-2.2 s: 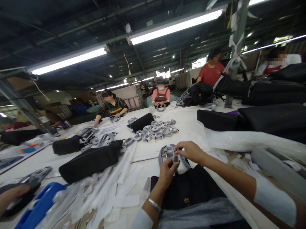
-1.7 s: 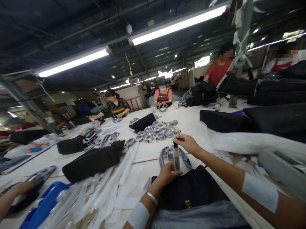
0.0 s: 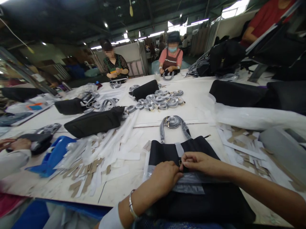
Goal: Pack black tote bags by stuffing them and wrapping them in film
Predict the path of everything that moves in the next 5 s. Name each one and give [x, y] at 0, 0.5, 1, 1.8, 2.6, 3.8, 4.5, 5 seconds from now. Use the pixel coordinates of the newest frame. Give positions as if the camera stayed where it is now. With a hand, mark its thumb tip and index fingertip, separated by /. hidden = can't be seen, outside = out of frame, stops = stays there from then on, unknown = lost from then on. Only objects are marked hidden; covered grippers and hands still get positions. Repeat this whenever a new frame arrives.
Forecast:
left hand: [182, 175]/[179, 174] [182, 175]/[180, 174] [186, 182]/[187, 175] [176, 158]/[180, 156] [179, 159]/[181, 145] [181, 161]/[181, 161] stops
right hand: [182, 164]/[183, 166] [189, 163]/[184, 164] [193, 169]/[182, 175] [189, 165]/[180, 162] [190, 171]/[180, 173] [192, 176]/[180, 173] [195, 173]/[183, 171] [195, 170]/[181, 166]

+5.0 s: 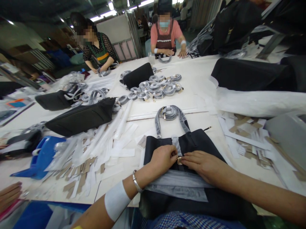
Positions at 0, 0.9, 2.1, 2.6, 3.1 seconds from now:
black tote bag with film band and gold clasp: [187, 172] [185, 174] hidden [170, 120] [144, 69]
left hand: [177, 157]/[177, 156] [176, 180]/[187, 168] unknown
right hand: [193, 166]/[178, 163] [214, 180]/[196, 171] unknown

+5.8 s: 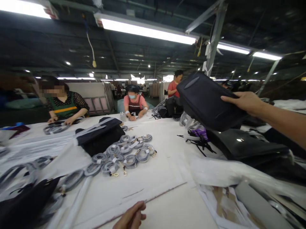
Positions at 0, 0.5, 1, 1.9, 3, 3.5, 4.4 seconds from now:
plain black tote bag with gray handles: [210, 102] [184, 120] outside outside outside outside outside
right hand: [222, 95]/[224, 99] [298, 178]/[257, 149] unknown

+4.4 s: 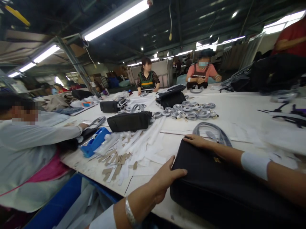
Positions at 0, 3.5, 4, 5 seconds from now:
plain black tote bag with gray handles: [229, 188] [231, 199] [232, 206] [230, 203]
right hand: [182, 139]/[184, 143] [286, 220]/[275, 202] [257, 194]/[266, 201] outside/[278, 217]

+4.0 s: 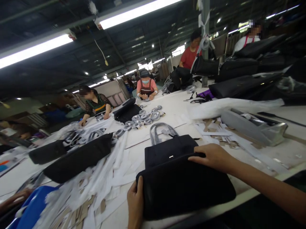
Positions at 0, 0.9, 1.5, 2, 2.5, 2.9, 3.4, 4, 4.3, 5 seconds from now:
plain black tote bag with gray handles: [184, 177] [183, 175] [161, 153] [170, 167] [174, 159] [167, 154] [172, 166] [170, 164] [163, 164] [151, 172]
left hand: [142, 177]/[145, 186] [170, 173]/[167, 160] [151, 158]/[145, 147] [178, 175]/[183, 166] [133, 213]/[129, 196] [140, 181]/[139, 173] [137, 188]/[125, 172] [140, 185]/[132, 170] [139, 184]/[131, 171] [131, 155]/[139, 165]
right hand: [189, 158]/[196, 158] [223, 166]/[204, 164] unknown

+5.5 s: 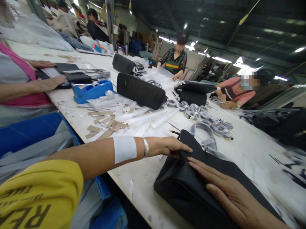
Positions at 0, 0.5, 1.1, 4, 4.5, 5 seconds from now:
plain black tote bag with gray handles: [203, 188] [203, 186] [217, 192] [208, 202] [205, 189] [202, 178]
long white film strip: hidden hidden hidden hidden [161, 119] [210, 107]
right hand: [204, 187]/[189, 165] [197, 182]/[185, 159] [197, 176]/[181, 164] [195, 152]/[189, 145] [166, 113]/[166, 115] [212, 106]/[205, 107]

